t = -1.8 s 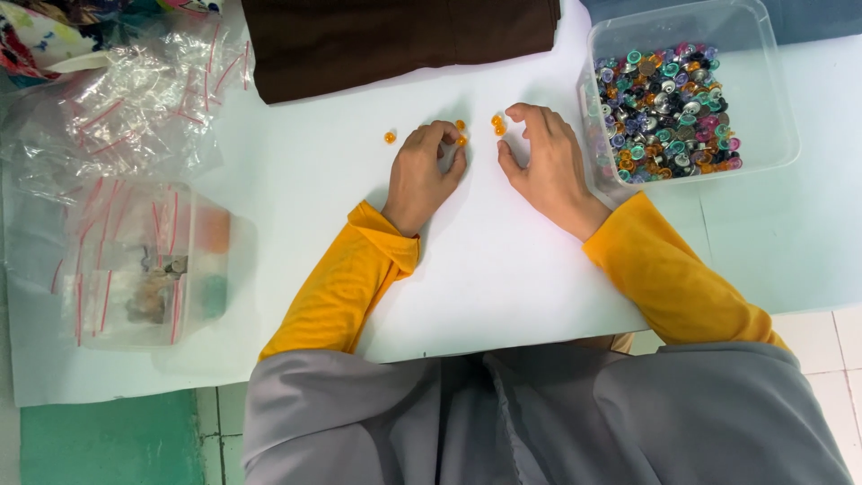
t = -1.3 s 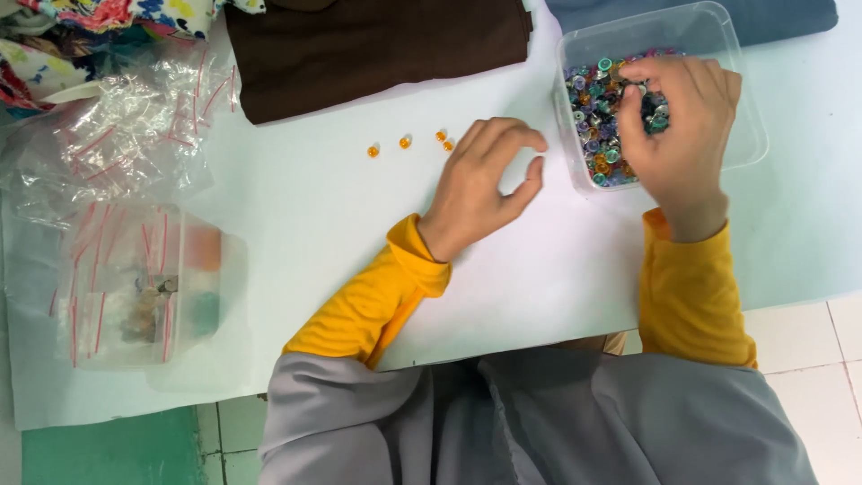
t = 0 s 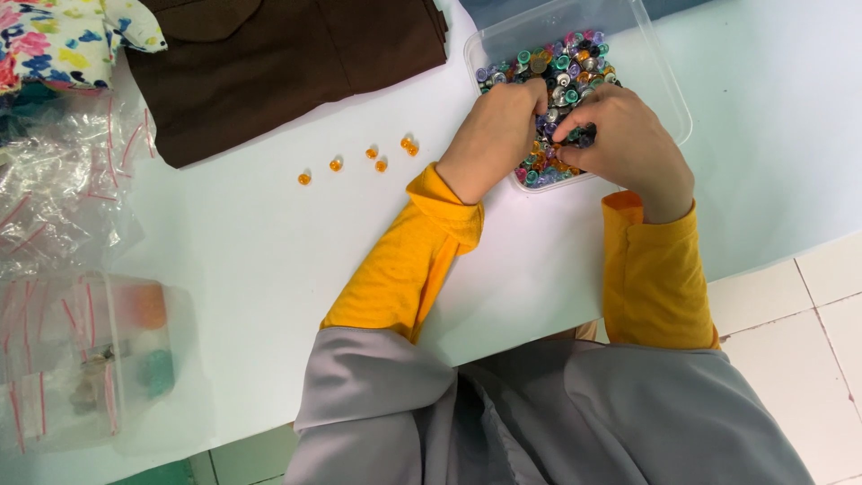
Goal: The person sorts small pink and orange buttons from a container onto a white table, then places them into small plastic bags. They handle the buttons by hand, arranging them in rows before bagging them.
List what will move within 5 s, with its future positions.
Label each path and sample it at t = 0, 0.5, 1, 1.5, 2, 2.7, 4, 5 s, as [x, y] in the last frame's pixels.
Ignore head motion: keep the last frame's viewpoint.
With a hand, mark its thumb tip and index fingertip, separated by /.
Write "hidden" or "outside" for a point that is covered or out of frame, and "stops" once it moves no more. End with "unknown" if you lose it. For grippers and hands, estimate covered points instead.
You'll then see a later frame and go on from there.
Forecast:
orange button: hidden hidden [540, 115] [407, 132] [299, 184] [311, 197] stops
orange button: hidden hidden hidden hidden [375, 204] [353, 183] stops
left hand: [515, 114]/[536, 118] [524, 111]/[548, 115] [541, 123]/[544, 117] [404, 141]/[402, 134] [289, 197]/[283, 178] [309, 202]/[277, 173] [373, 174]/[349, 139] [547, 131]/[538, 121]
right hand: [562, 155]/[554, 138] [560, 149]/[549, 145] [555, 131]/[558, 133] [552, 92]/[576, 130] [359, 210]/[345, 204] [325, 192]/[314, 168] [396, 174]/[400, 161] [548, 139]/[561, 135]

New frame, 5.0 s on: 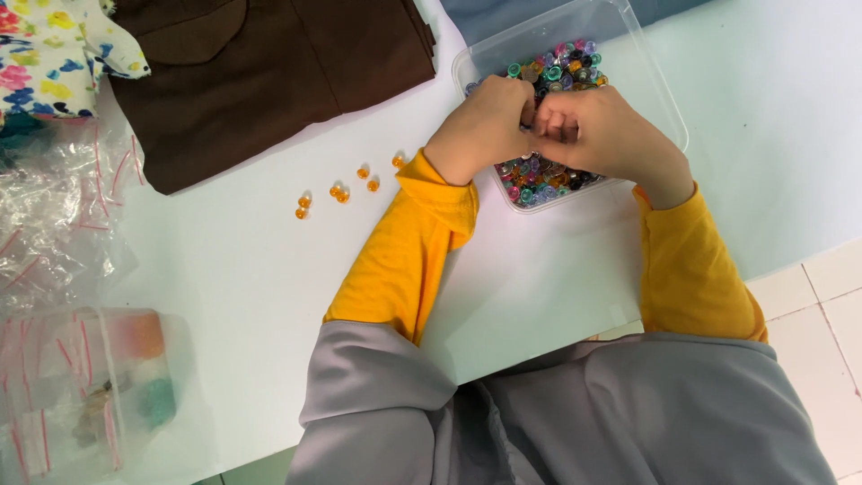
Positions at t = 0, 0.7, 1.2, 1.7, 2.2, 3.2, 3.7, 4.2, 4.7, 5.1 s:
small clear zip bag with red seal: hidden hidden hidden hidden hidden hidden hidden hidden [124, 242] [99, 250]
orange button: hidden [531, 137] [552, 111] [561, 101] [514, 126] [239, 237] [256, 222] stops
orange button: hidden hidden hidden hidden [502, 121] hidden hidden hidden [246, 240] [246, 240]
left hand: [531, 139]/[522, 129] [510, 116]/[529, 128] [507, 163]/[517, 170] [516, 134]/[517, 153] [508, 135]/[509, 117] [238, 239]/[234, 228] [249, 232]/[239, 214] [145, 252]/[102, 228] [142, 262]/[145, 249] [147, 249]/[136, 236]
right hand: [532, 147]/[544, 143] [537, 139]/[531, 135] [547, 126]/[545, 110] [553, 114]/[552, 99] [513, 126]/[514, 125] [237, 238]/[226, 232] [259, 227]/[244, 218] [184, 272]/[176, 264] [137, 259]/[102, 245] [138, 246]/[119, 226]

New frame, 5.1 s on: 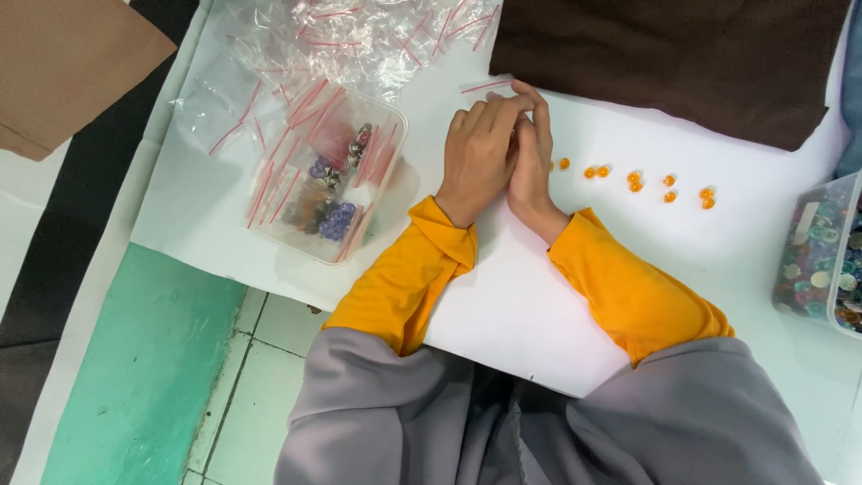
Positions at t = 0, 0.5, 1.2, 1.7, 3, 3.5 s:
small clear zip bag with red seal: [488, 94] [574, 133] [578, 143] [584, 151] [580, 148] [560, 122]
left hand: [517, 121]/[527, 106] [534, 153]/[566, 139] [578, 167]/[593, 119] [586, 168]/[589, 117] [582, 163]/[589, 133] [566, 135]/[555, 96]
right hand: [525, 115]/[519, 88] [596, 158]/[595, 140] [573, 166]/[601, 148] [589, 174]/[597, 151] [575, 189]/[591, 130] [589, 165]/[578, 147]

